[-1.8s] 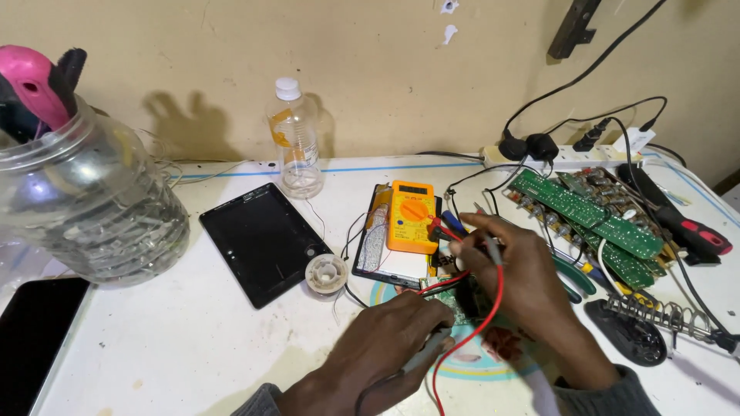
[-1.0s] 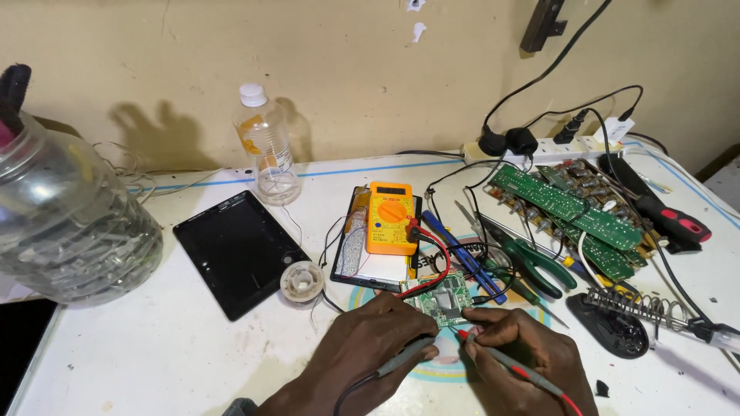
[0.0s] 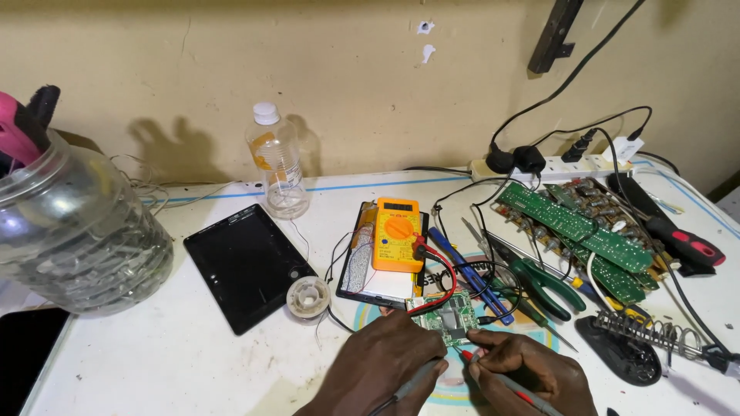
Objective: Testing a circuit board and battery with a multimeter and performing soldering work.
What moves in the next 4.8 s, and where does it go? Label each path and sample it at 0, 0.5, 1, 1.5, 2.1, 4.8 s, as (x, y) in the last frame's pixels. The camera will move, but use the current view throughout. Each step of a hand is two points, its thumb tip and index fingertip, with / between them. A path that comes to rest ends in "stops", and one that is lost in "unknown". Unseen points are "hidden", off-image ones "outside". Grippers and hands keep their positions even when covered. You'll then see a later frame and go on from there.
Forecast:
red multimeter probe: (508, 384) (509, 379) (512, 379) (511, 378) (502, 374) (377, 308)
right hand: (474, 363)/(484, 381) (474, 360)/(484, 378) (474, 362)/(485, 371) (475, 360)/(487, 372) (476, 356)/(485, 372) (349, 315)/(353, 313)

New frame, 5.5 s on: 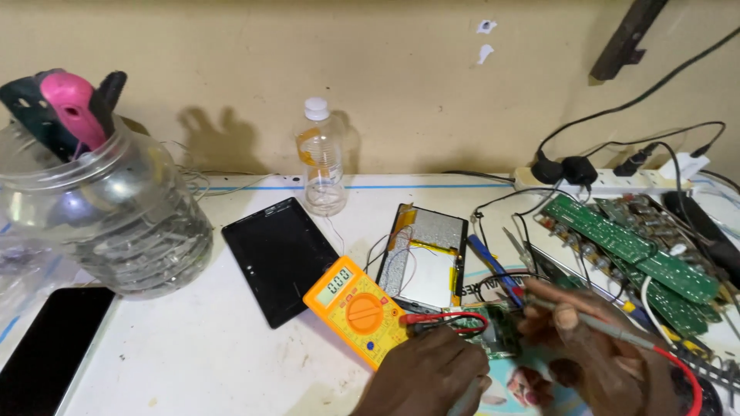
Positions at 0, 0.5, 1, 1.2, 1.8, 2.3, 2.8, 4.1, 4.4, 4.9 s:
red multimeter probe: (590, 320) (563, 401) stops
left hand: (485, 377)/(475, 369) (498, 381)/(488, 372) (500, 379)/(491, 369) (499, 379)/(490, 369) (500, 381)/(488, 376) stops
right hand: (558, 317)/(534, 284) (519, 375)/(538, 392) (518, 377)/(534, 392) (517, 376)/(537, 398) (516, 374)/(550, 403) (523, 373)/(547, 392) (519, 373)/(554, 399) (518, 376)/(549, 396) stops

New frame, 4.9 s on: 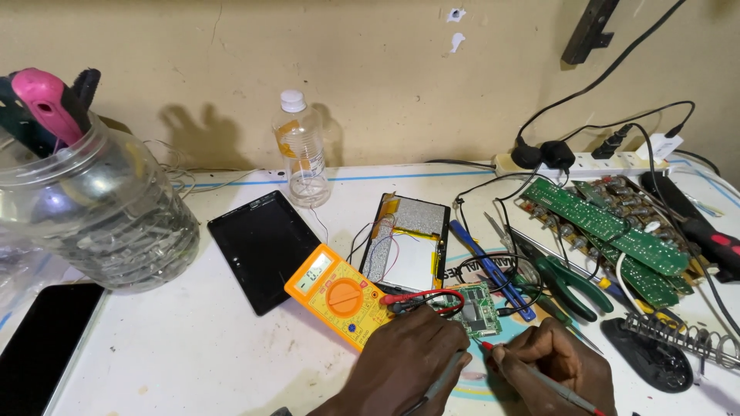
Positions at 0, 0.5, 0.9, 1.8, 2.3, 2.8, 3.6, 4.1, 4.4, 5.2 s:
red multimeter probe: (538, 374) (540, 378) (559, 349) (592, 314) (605, 322) (591, 313) (576, 320) (575, 324) (573, 325) (568, 313)
black multimeter probe: (444, 374) (443, 377) (444, 379) (421, 358) (395, 368) (382, 350) (386, 351) (388, 355) (389, 357) (400, 363)
small green circuit board with white back: (473, 311) (473, 311) (474, 310) (492, 308) (469, 326) (457, 316) (461, 318) (462, 326) (463, 328) (476, 319)
left hand: (470, 356)/(463, 354) (469, 355)/(463, 354) (469, 355)/(465, 351) (475, 336)/(447, 296) (452, 321)/(445, 312) (439, 313)/(430, 293) (445, 314)/(437, 298) (448, 317)/(440, 306) (449, 319)/(445, 309) (456, 325)/(453, 304)
right hand: (494, 354)/(518, 371) (496, 355)/(527, 373) (524, 325)/(512, 313) (556, 305)/(546, 280) (551, 318)/(553, 302) (547, 306)/(541, 280) (525, 313)/(528, 298) (523, 323)/(525, 306) (521, 325)/(524, 312) (518, 320)/(523, 294)

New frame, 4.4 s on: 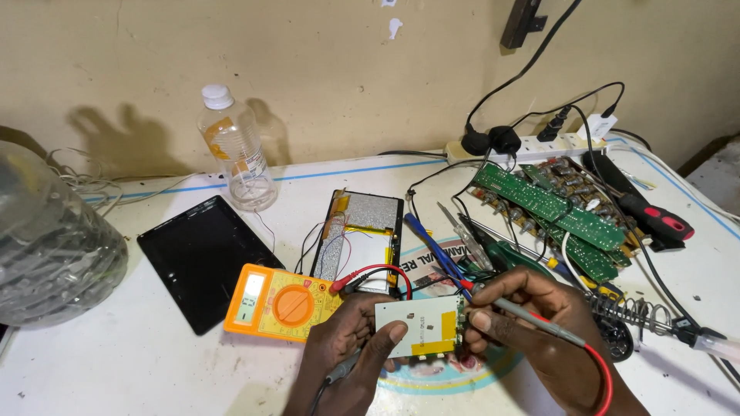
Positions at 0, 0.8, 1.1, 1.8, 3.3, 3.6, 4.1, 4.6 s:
red multimeter probe: (525, 313) (520, 304) (527, 321) (489, 326) (496, 370) (495, 368) (499, 371) (493, 376)
black multimeter probe: (343, 366) (354, 374) (382, 414) (338, 405) (392, 358) (392, 357) (394, 365) (393, 365)
small green circuit board with white back: (419, 327) (430, 317) (448, 331) (425, 338) (418, 315) stops
left hand: (402, 320)/(401, 309) (408, 327)/(406, 304) (395, 368)/(429, 342) (381, 346)/(411, 346) (421, 354)/(415, 353) (421, 354)/(417, 350) (417, 359)/(417, 354) (416, 359)/(417, 356)
right hand: (475, 318)/(479, 304) (473, 313)/(477, 285) (490, 330)/(479, 303) (455, 330)/(447, 305) (464, 344)/(477, 358) (464, 343)/(481, 360) (462, 344)/(486, 359) (464, 354)/(473, 369)

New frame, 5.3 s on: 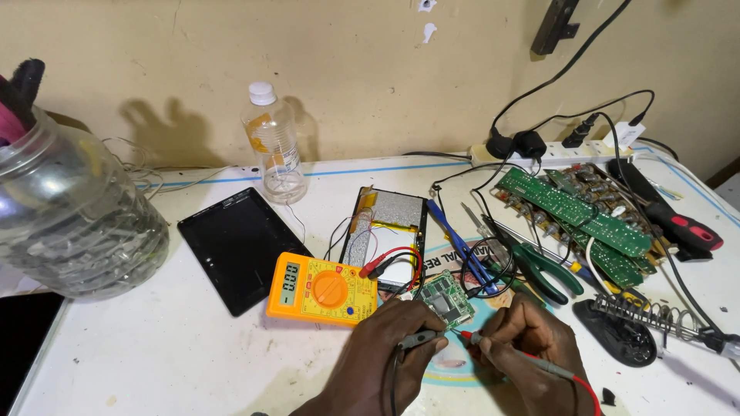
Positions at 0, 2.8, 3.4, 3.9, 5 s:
red multimeter probe: (521, 357) (199, 332) stops
black multimeter probe: (419, 339) hidden (172, 325) stops
small green circuit board with white back: (443, 300) (443, 300) (453, 316) (454, 326) (467, 328)
soldering iron with translucent handle: (713, 340) hidden (515, 292) (510, 305) (562, 289)
left hand: (447, 339)/(441, 337) (196, 285)/(215, 255) (462, 346)/(445, 300) (480, 360)/(444, 285) (419, 322)/(406, 241)

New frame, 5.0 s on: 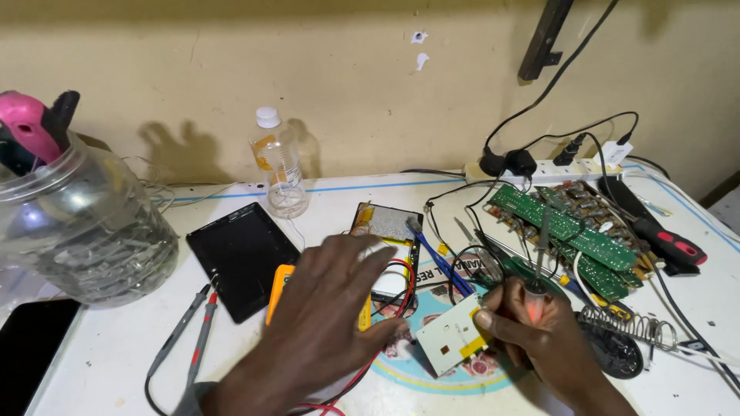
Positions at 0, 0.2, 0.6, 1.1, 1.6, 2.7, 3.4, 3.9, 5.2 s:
yellow digital multimeter: (318, 297) (325, 293) (266, 317) (292, 378) (259, 379) stops
small green circuit board with white back: (452, 335) (441, 341) (436, 339) (443, 345) (435, 345) hidden (426, 345) stops
white spool of solder wire: hidden hidden hidden (302, 283) (307, 280) (422, 326) (408, 325) (408, 333) (327, 297)
soldering iron with translucent handle: (534, 297) (510, 302) (501, 311) (501, 306) (494, 309) (532, 306) (521, 303) (533, 310) (512, 292)
left hand: (405, 329)/(393, 252) (349, 336)/(373, 257) (273, 362)/(328, 292) (308, 401)/(349, 337) (309, 302)/(326, 262) (456, 335)/(446, 328) (430, 319)/(418, 328) (425, 333)/(419, 336) (352, 307)/(349, 293)
right hand: (477, 317)/(495, 325) (461, 321)/(479, 330) (456, 324)/(466, 312) (459, 320)/(463, 319) (458, 321)/(459, 313) (463, 324)/(496, 333) (481, 316)/(485, 319) (541, 313)/(503, 299) (521, 296)/(519, 283)

